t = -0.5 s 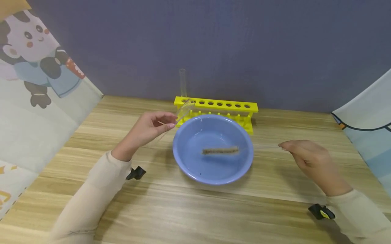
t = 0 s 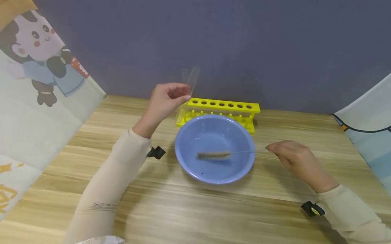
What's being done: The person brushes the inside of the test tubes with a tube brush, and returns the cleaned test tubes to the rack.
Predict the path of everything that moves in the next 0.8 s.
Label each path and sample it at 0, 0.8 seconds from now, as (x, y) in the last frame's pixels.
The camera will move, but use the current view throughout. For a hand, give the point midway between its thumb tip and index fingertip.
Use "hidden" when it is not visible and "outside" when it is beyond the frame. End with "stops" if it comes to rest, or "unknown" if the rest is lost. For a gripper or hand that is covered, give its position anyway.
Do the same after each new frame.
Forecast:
clear glass test tube: (190, 87) (202, 77)
wire-handled tube brush: (230, 154) (219, 161)
left hand: (191, 92) (207, 75)
right hand: (274, 151) (262, 163)

